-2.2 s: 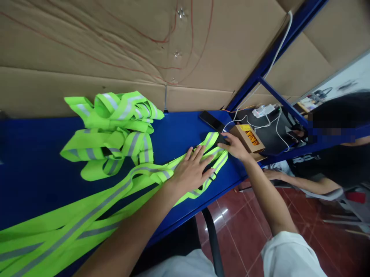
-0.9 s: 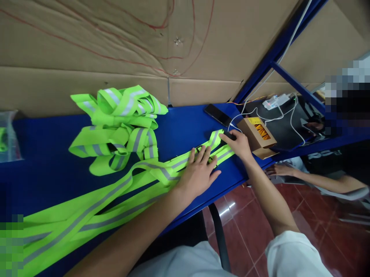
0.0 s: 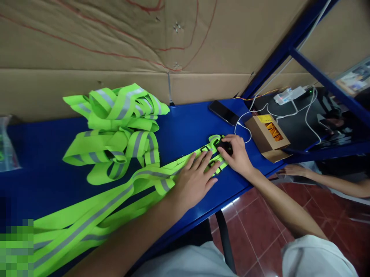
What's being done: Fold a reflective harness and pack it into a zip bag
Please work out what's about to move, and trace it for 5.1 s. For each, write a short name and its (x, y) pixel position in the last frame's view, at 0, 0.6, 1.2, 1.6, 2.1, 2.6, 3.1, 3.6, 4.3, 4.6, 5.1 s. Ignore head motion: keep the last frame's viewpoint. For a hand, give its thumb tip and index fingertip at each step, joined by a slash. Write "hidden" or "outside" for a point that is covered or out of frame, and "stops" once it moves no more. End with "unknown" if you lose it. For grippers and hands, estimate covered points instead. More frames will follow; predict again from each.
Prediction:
neon green reflective harness: (142, 189) (147, 187) (148, 184) (151, 185) (150, 181) (183, 168) (187, 167) (187, 165) (191, 168) (198, 168) (199, 169)
left hand: (216, 179)/(220, 162) (212, 174)/(213, 157) (203, 179)/(207, 161) (208, 176)/(208, 159) (200, 184)/(198, 164) (194, 187)/(191, 163) (194, 183)/(193, 159) (188, 184)/(193, 166) (206, 188)/(195, 157) (196, 181)/(193, 157) (189, 175)/(190, 173)
right hand: (220, 149)/(221, 139) (221, 148)/(216, 136) (210, 151)/(215, 147) (213, 147)/(213, 137) (205, 155)/(201, 146) (204, 158)/(206, 144) (201, 160)/(198, 141) (196, 160)/(200, 146) (197, 161)/(200, 147) (208, 159)/(207, 149) (208, 158)/(207, 150)

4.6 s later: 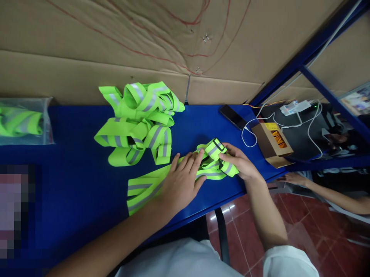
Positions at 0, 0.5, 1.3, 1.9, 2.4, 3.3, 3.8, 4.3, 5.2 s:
neon green reflective harness: (207, 163) (208, 163) (202, 158) (194, 160) (196, 156) (183, 168) (184, 178) (190, 171) (188, 169)
left hand: (205, 174)/(204, 152) (198, 168)/(199, 167) (197, 169)/(198, 154) (192, 174)/(190, 158) (191, 174)/(189, 157) (168, 195)/(185, 176) (178, 173)/(189, 175) (184, 165)/(188, 164) (187, 159)/(187, 159)
right hand: (218, 155)/(216, 147) (218, 154)/(217, 147) (215, 151)/(217, 140) (198, 153)/(205, 144) (195, 153)/(203, 137) (188, 162)/(180, 152) (187, 163)/(173, 160) (179, 187)/(189, 149) (185, 165)/(188, 161)

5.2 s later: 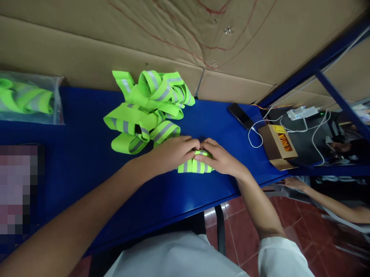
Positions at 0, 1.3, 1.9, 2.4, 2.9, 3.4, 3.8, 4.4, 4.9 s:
neon green reflective harness: (195, 163) (191, 169) (200, 145) (205, 134) (203, 141) (187, 179) (180, 201) (183, 200) (175, 182)
clear plastic zip bag: hidden hidden outside outside outside (139, 170) (129, 178) (130, 181) (120, 158)
left hand: (195, 153)/(195, 153) (192, 182)/(186, 164) (163, 158)/(166, 141) unknown
right hand: (194, 158)/(196, 155) (186, 183)/(188, 160) (203, 145)/(201, 145) (210, 123)/(206, 135) (210, 133)/(198, 145) (198, 194)/(185, 171) (191, 220)/(179, 187) (194, 216)/(180, 188) (176, 190)/(176, 174)

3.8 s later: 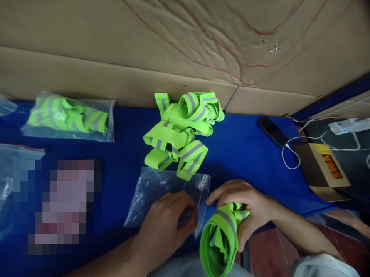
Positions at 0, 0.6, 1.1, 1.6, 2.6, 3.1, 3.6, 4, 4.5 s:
neon green reflective harness: (221, 239) (225, 239) (212, 211) (209, 187) (213, 197) (200, 193) (192, 194) (175, 194) (203, 240)
clear plastic zip bag: (166, 199) (166, 201) (164, 183) (169, 195) (179, 194) (173, 190) (178, 194) (181, 202) (208, 240)
left hand: (193, 209)/(193, 217) (203, 212)/(193, 214) (186, 200)/(184, 210) (204, 218)/(211, 206) (206, 200)/(212, 175) (212, 211)/(216, 184) (216, 214)/(222, 193) (222, 250)/(241, 232) (204, 249)/(207, 207)
right hand: (238, 270)/(218, 219) (242, 266)/(220, 221) (216, 224)/(211, 200) (208, 193)/(216, 186) (225, 203)/(216, 176) (211, 207)/(213, 177) (210, 198)/(214, 185) (204, 210)/(197, 195) (206, 228)/(209, 213)

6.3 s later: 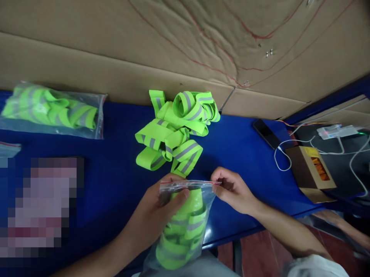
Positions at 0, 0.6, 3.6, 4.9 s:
neon green reflective harness: (183, 227) (184, 235) (199, 219) (46, 92)
clear plastic zip bag: (183, 222) (184, 230) (202, 214) (52, 93)
left hand: (190, 188)/(186, 192) (197, 197)/(192, 201) (198, 229)/(198, 179) (33, 98)/(54, 98)
right hand: (210, 188)/(214, 189) (208, 199)/(212, 199) (220, 182)/(214, 175) (223, 155)/(216, 160)

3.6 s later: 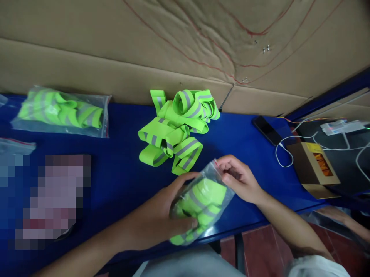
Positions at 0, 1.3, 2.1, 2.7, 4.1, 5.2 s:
neon green reflective harness: (198, 209) (55, 93) (91, 103) stops
clear plastic zip bag: (201, 205) (60, 95) (95, 105) stops
neon green reflective harness: (169, 143) (169, 143) (182, 147) (197, 178) (199, 195) (198, 172)
left hand: (198, 220)/(198, 174) (46, 99)/(64, 99) (182, 159)/(186, 136) (187, 187)/(200, 162) (192, 198)/(186, 177) (177, 185)/(187, 170)
right hand: (219, 176)/(214, 170) (223, 151)/(217, 156) (219, 163)/(213, 168) (208, 180)/(198, 159) (211, 201)/(207, 204) (209, 188)/(202, 170)

